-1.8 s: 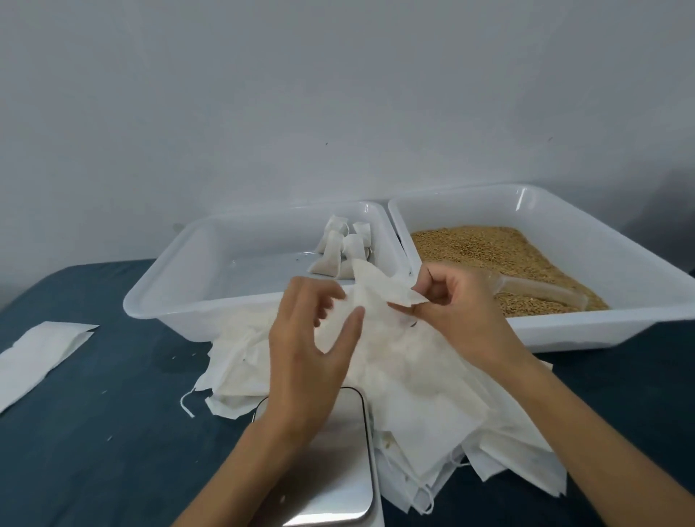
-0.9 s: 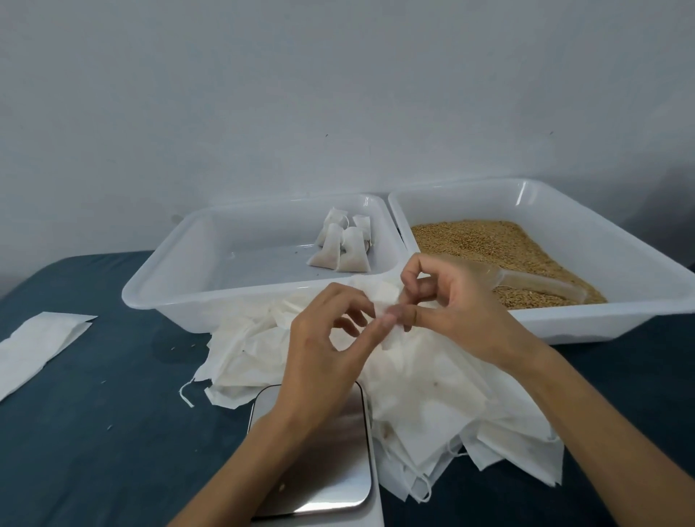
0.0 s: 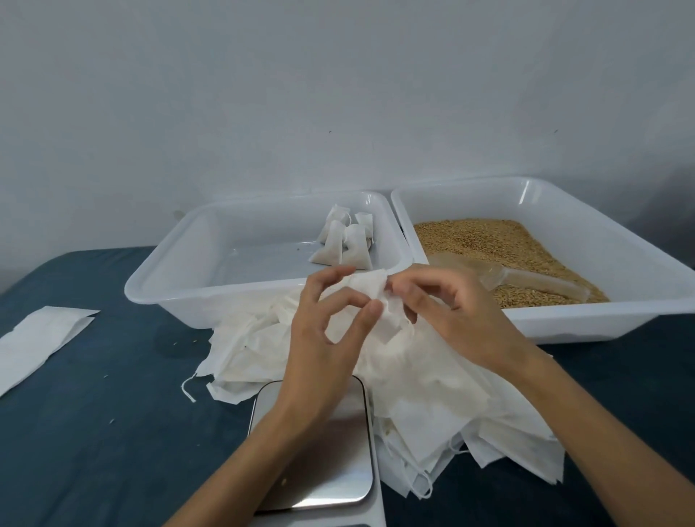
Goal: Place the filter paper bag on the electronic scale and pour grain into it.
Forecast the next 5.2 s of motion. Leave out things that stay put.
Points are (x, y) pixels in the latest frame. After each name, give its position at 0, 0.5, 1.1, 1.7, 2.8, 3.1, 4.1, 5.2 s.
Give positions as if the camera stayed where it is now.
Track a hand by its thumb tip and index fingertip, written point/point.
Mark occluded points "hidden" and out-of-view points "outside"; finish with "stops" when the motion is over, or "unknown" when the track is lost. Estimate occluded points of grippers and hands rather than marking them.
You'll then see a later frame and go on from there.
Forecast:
white filter paper bag: (371, 299) (381, 289) (381, 288) (385, 324) (346, 343) (355, 352) (249, 353) (322, 333)
clear plastic scoop: (494, 275) (494, 275) (494, 275) (494, 275) (492, 262) (542, 260) (500, 280) (503, 256)
left hand: (381, 301)/(381, 314) (369, 301)/(354, 272) (348, 292)/(355, 276) (387, 343)/(387, 266) (384, 359)/(375, 339) (393, 373)/(386, 350) (287, 358)/(282, 343) (363, 347)/(355, 318)
right hand: (391, 287)/(381, 292) (415, 264)/(417, 267) (404, 275)/(397, 290) (386, 284)/(379, 313) (528, 277)/(528, 266) (594, 241)/(574, 226) (534, 287)/(521, 270) (548, 269)/(533, 245)

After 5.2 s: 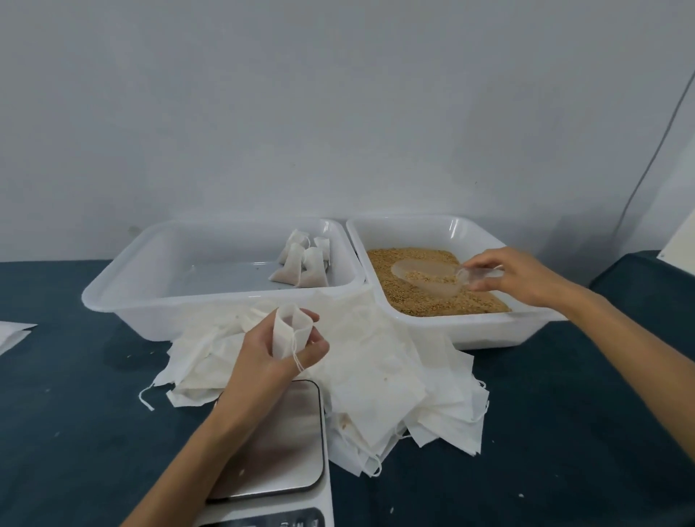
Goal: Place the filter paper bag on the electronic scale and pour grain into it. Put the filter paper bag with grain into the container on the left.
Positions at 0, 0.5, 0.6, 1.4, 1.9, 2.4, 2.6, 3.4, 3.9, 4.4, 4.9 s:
white filter paper bag: (290, 335) (283, 363) (283, 367) (288, 376) (287, 377) (284, 395) (281, 400) (279, 374) (303, 255) (316, 268) (316, 268)
clear plastic scoop: (437, 277) (355, 310) (347, 313) (325, 319) (328, 320) (330, 331) (328, 332) (413, 257) (425, 289) (428, 289) (420, 289)
left hand: (325, 345)/(318, 323) (323, 367)/(318, 339) (326, 367)/(321, 340) (331, 373)/(323, 348) (329, 373)/(319, 344) (326, 377)/(318, 344) (324, 378)/(316, 345) (291, 328)/(314, 333) (303, 239)/(312, 248) (313, 234)/(308, 230) (311, 318)/(303, 313)
right hand: (469, 288)/(459, 269) (402, 300)/(376, 277) (398, 300)/(369, 277) (390, 288)/(365, 269) (399, 285)/(367, 266) (394, 311)/(371, 295) (395, 308)/(372, 291) (448, 275)/(443, 258) (455, 307)/(450, 288) (451, 310)/(448, 292) (413, 273)/(409, 263)

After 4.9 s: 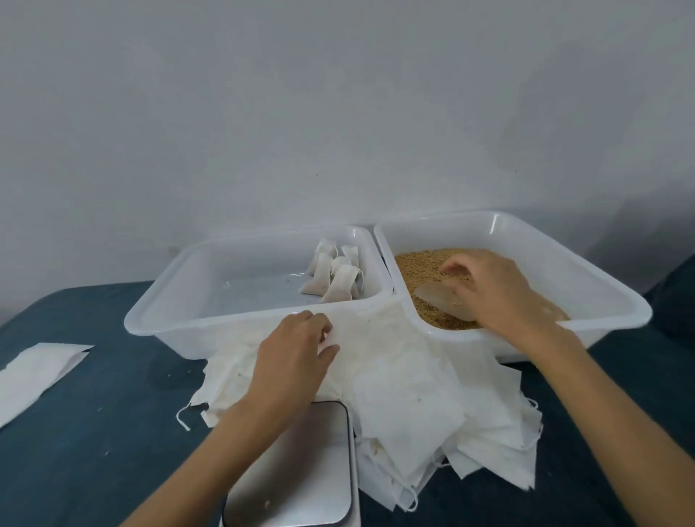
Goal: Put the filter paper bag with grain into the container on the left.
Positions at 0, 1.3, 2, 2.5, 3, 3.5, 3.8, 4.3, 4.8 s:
white filter paper bag: hidden (323, 316) (327, 322) (320, 316) (326, 324) (322, 326) (328, 327) (346, 314) (330, 339)
left hand: (337, 335)/(329, 330) (314, 336)/(321, 338) (342, 338)/(333, 346) (335, 340)/(345, 339) (311, 328)/(312, 328) (300, 318)/(303, 335) (300, 316)/(306, 334) (319, 306)/(325, 317) (306, 334)/(314, 345)
right hand: (445, 281)/(440, 270) (347, 331)/(347, 323) (344, 321)/(349, 329) (332, 324)/(323, 328) (353, 316)/(360, 314) (352, 310)/(357, 316) (343, 317)/(341, 332) (360, 301)/(368, 324) (339, 322)/(357, 345)

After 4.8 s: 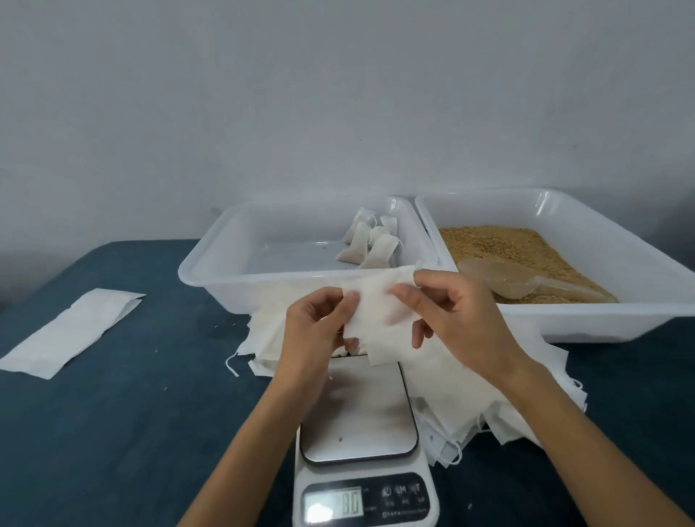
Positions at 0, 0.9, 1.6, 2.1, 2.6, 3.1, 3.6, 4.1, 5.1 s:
white filter paper bag: (380, 301) (384, 333) (367, 339) (367, 339) (362, 335) (364, 334) (363, 335) (371, 340) (376, 347)
clear plastic scoop: (510, 279) hidden (512, 263) (559, 271) (538, 272) (533, 270) (497, 255) (428, 288) (412, 296)
left hand: (354, 294)/(361, 306) (412, 338)/(407, 316) (406, 347)/(396, 317) (405, 353)/(395, 321) (410, 350)/(389, 317) (398, 348)/(392, 316) (399, 349)/(393, 318) (405, 352)/(393, 332) (414, 354)/(401, 323)
right hand: (397, 283)/(407, 309) (421, 237)/(394, 286) (548, 276)/(547, 268) (595, 263)/(567, 249) (578, 278)/(570, 265) (574, 279)/(563, 266) (538, 261)/(522, 254) (483, 274)/(459, 261) (485, 260)/(451, 243)

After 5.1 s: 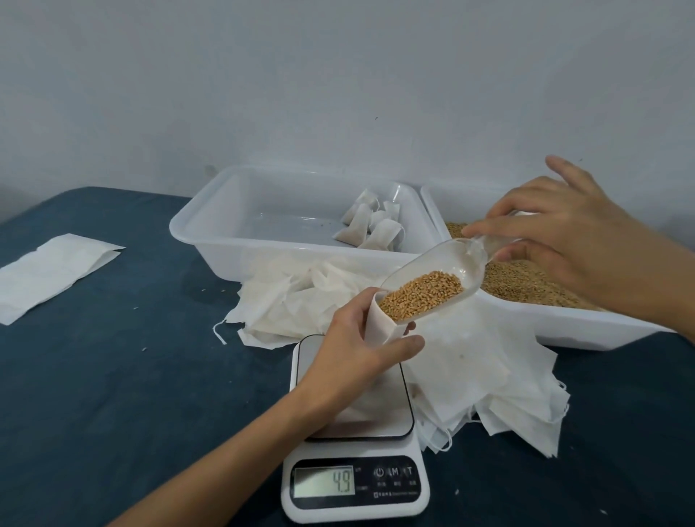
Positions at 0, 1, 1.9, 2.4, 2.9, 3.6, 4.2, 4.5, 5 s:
white filter paper bag: (382, 328) (379, 327) (379, 329) (377, 329) (376, 326) (371, 329) (377, 330) (375, 327) (396, 334)
clear plastic scoop: (438, 278) (434, 277) (435, 276) (433, 276) (431, 272) (442, 242) (499, 272) (508, 272) (528, 271)
left hand: (422, 339)/(410, 307) (415, 339)/(403, 308) (415, 340)/(402, 303) (415, 339)/(402, 303) (414, 337)/(398, 302) (414, 330)/(393, 297) (409, 329)/(397, 305) (392, 314)/(401, 282) (411, 336)/(408, 276)
right hand: (504, 253)/(473, 231) (501, 248)/(471, 227) (500, 248)/(471, 227) (487, 235)/(469, 222) (492, 231)/(467, 217) (499, 237)/(493, 214) (521, 294)/(534, 288) (474, 237)/(465, 253) (490, 242)/(471, 248)

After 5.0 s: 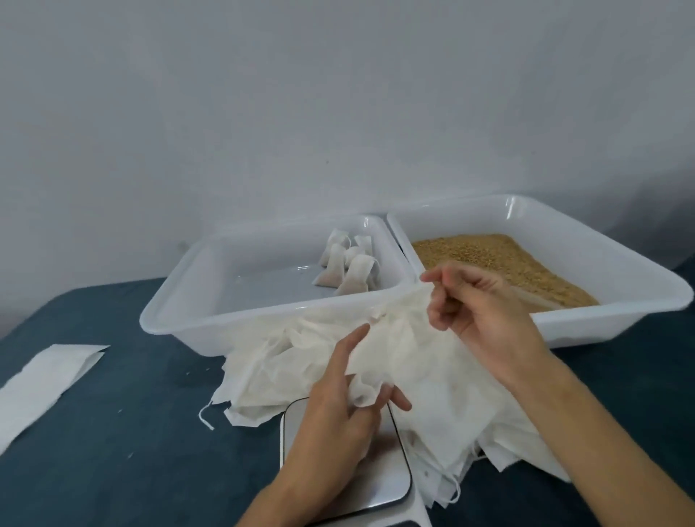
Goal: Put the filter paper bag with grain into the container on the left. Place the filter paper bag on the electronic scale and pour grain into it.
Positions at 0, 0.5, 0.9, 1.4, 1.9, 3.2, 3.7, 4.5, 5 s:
white filter paper bag: (366, 391) (388, 361) (386, 310) (329, 288) (352, 277) (325, 284) stops
white filter paper bag: hidden hidden hidden hidden hidden (379, 336) (369, 338) (366, 320) (366, 321)
left hand: (388, 385)/(369, 323) (416, 358)/(379, 281) (399, 313)/(407, 323) (331, 276)/(327, 276) (363, 244)/(360, 247) (382, 324)/(387, 338) (371, 342)/(375, 342) (343, 320)/(356, 316) (350, 332)/(352, 333)
right hand: (441, 271)/(422, 283) (397, 340)/(402, 347) (439, 276)/(441, 289) (464, 259)/(453, 278) (472, 254)/(459, 274) (434, 277)/(425, 297) (365, 342)/(380, 329) (404, 317)/(390, 320) (396, 312)/(400, 317)

